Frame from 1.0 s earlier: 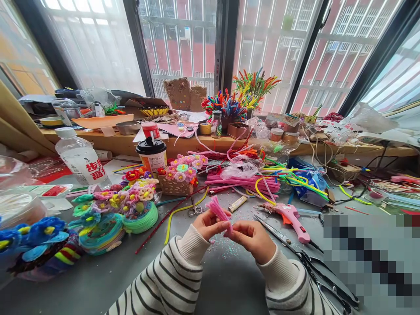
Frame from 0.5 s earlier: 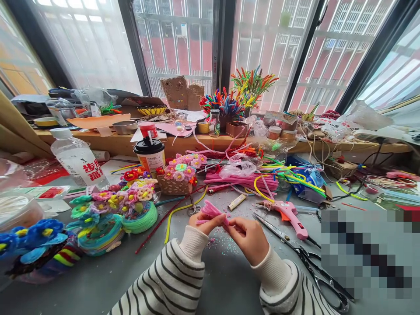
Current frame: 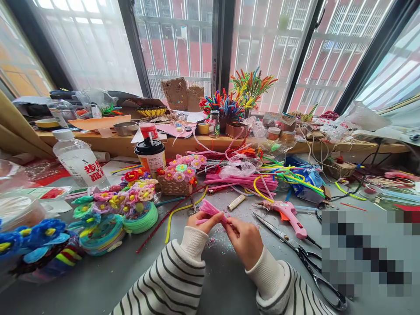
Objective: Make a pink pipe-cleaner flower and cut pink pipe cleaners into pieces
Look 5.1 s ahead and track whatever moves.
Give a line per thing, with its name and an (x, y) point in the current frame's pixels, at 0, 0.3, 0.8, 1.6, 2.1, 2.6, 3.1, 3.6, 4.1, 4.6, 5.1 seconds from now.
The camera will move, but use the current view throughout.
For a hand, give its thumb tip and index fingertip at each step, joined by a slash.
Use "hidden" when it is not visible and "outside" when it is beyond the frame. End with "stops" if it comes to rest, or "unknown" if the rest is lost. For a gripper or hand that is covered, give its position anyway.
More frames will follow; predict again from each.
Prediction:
pink pipe-cleaner bundle with long stem: (212, 211) (209, 208) (235, 226) (236, 232) (215, 207) (212, 210) (223, 217) (234, 212) (234, 213) (240, 220) (240, 218)
left hand: (223, 215)/(220, 215) (222, 212)/(224, 215) (243, 238)/(238, 258) (240, 236)/(240, 243) (220, 209)/(224, 212) (217, 204)/(221, 207) (225, 214)/(226, 216) (230, 220)/(229, 225) (232, 226)/(227, 226) (236, 228)/(233, 233) (233, 224)/(232, 232)
right hand: (225, 223)/(222, 226) (219, 231)/(218, 243) (232, 219)/(229, 232) (235, 217)/(230, 228) (297, 236)/(296, 237) (316, 274)/(305, 258) (232, 225)/(231, 229) (232, 215)/(237, 227) (232, 217)/(238, 231) (232, 218)/(235, 226) (235, 215)/(240, 225)

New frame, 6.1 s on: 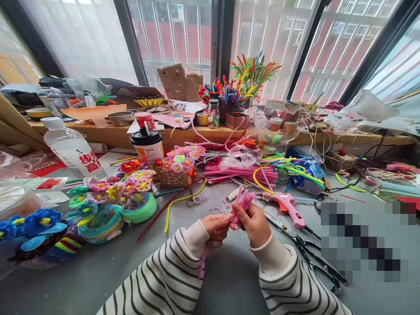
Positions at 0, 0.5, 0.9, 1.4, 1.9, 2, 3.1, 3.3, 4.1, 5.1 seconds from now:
left hand: (232, 215)/(234, 228) (235, 217)/(233, 230) (234, 218)/(232, 233) (238, 222)/(235, 233) (235, 221)/(235, 228) (236, 222)/(234, 228) (231, 224)/(227, 228) (230, 220)/(229, 226) (237, 225)/(238, 232) (232, 224)/(235, 219)
right hand: (233, 207)/(234, 216) (234, 207)/(235, 216) (232, 211)/(242, 229) (234, 208)/(241, 228) (234, 208)/(243, 227) (233, 208)/(243, 227) (230, 211)/(243, 229) (232, 209)/(243, 229) (238, 206)/(238, 212) (236, 203)/(238, 218)

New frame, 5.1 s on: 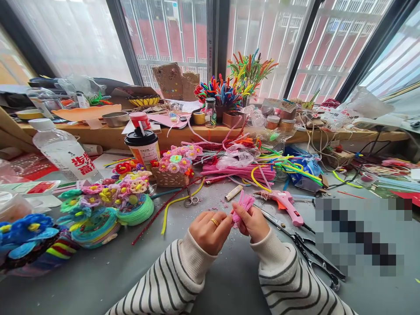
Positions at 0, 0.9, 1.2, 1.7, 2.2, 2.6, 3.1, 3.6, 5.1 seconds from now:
left hand: (230, 224)/(233, 219) (229, 218)/(228, 224) (227, 221)/(228, 227) (227, 220)/(232, 215) (225, 219)/(228, 217) (225, 220)/(227, 217) (228, 224)/(229, 227) (229, 224)/(229, 230) (232, 227)/(230, 231)
right hand: (234, 203)/(236, 218) (230, 211)/(240, 228) (231, 212)/(236, 230) (233, 205)/(242, 223) (230, 206)/(240, 226) (229, 206)/(239, 225) (227, 211)/(239, 226) (228, 211)/(236, 227) (227, 214)/(236, 229)

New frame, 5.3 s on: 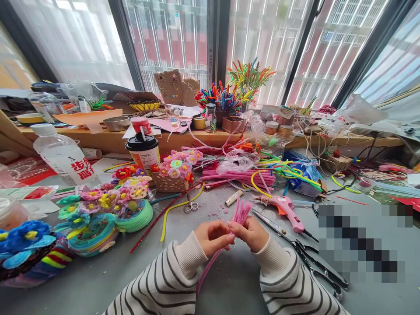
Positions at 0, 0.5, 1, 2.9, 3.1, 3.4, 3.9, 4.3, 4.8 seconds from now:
pink pipe-cleaner bundle with long stem: (239, 217) (237, 224) (229, 216) hidden (202, 196) (204, 199) (206, 200) (209, 200) (205, 182)
large black-handled scissors: (295, 246) (295, 246) (295, 246) (295, 246) (295, 246) (298, 248) (292, 250) (286, 259) (249, 221)
left hand: (234, 236)/(231, 238) (237, 243)/(234, 251) (231, 227)/(231, 208) unknown
right hand: (227, 223)/(232, 238) (232, 216)/(233, 225) (231, 217)/(228, 214) (307, 221)/(301, 222) (312, 245)/(308, 242) (322, 272)/(317, 254) (310, 275)/(310, 271) (293, 277)/(299, 277) (255, 235)/(257, 237)

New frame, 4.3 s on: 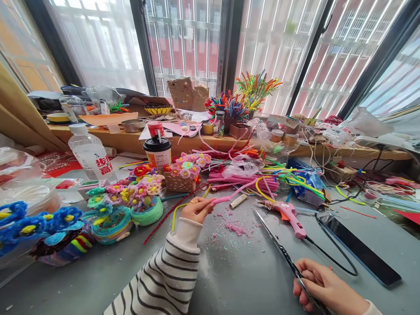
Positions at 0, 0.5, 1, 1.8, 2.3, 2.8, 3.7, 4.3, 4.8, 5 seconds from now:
pink pipe-cleaner bundle with long stem: (217, 200) (213, 184) (212, 186) (220, 189) (226, 194) (225, 194) (225, 193) (234, 201) stops
large black-handled scissors: (289, 260) (255, 222) (254, 229) (247, 240) stops
left hand: (215, 206)/(216, 200) (207, 192)/(208, 185) (204, 195)/(204, 191) (210, 198)/(208, 194) (218, 202)/(214, 200) (220, 201)/(215, 197) (218, 199)/(215, 197) (227, 206)/(223, 205) stops
right hand: (295, 280)/(301, 281) (259, 236)/(261, 239) (263, 250)/(261, 250) (270, 277)/(259, 264) (267, 271)/(248, 260) (251, 258)/(247, 257) (250, 259)/(246, 256) (261, 266)/(247, 262) (248, 268)/(250, 267) (249, 267)/(251, 268)

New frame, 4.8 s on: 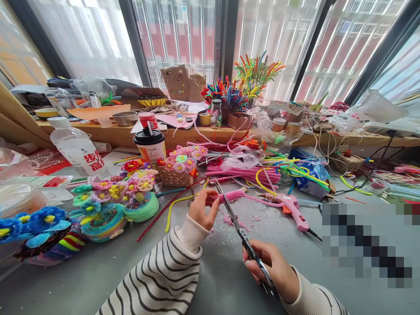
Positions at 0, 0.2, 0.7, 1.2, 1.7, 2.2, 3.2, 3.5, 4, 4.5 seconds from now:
left hand: (221, 200)/(219, 196) (223, 201)/(221, 198) (221, 198)/(217, 196) (219, 198)/(217, 196) (221, 200)/(217, 199) (223, 202)/(219, 200) stops
right hand: (245, 266)/(248, 264) (246, 265)/(249, 265) (247, 263)/(248, 263) (251, 267)/(245, 264) (242, 268)/(241, 265) (244, 268)/(239, 267) (246, 274)/(244, 266) (237, 272)/(244, 265) (258, 266)/(249, 265) (250, 271)/(247, 267)

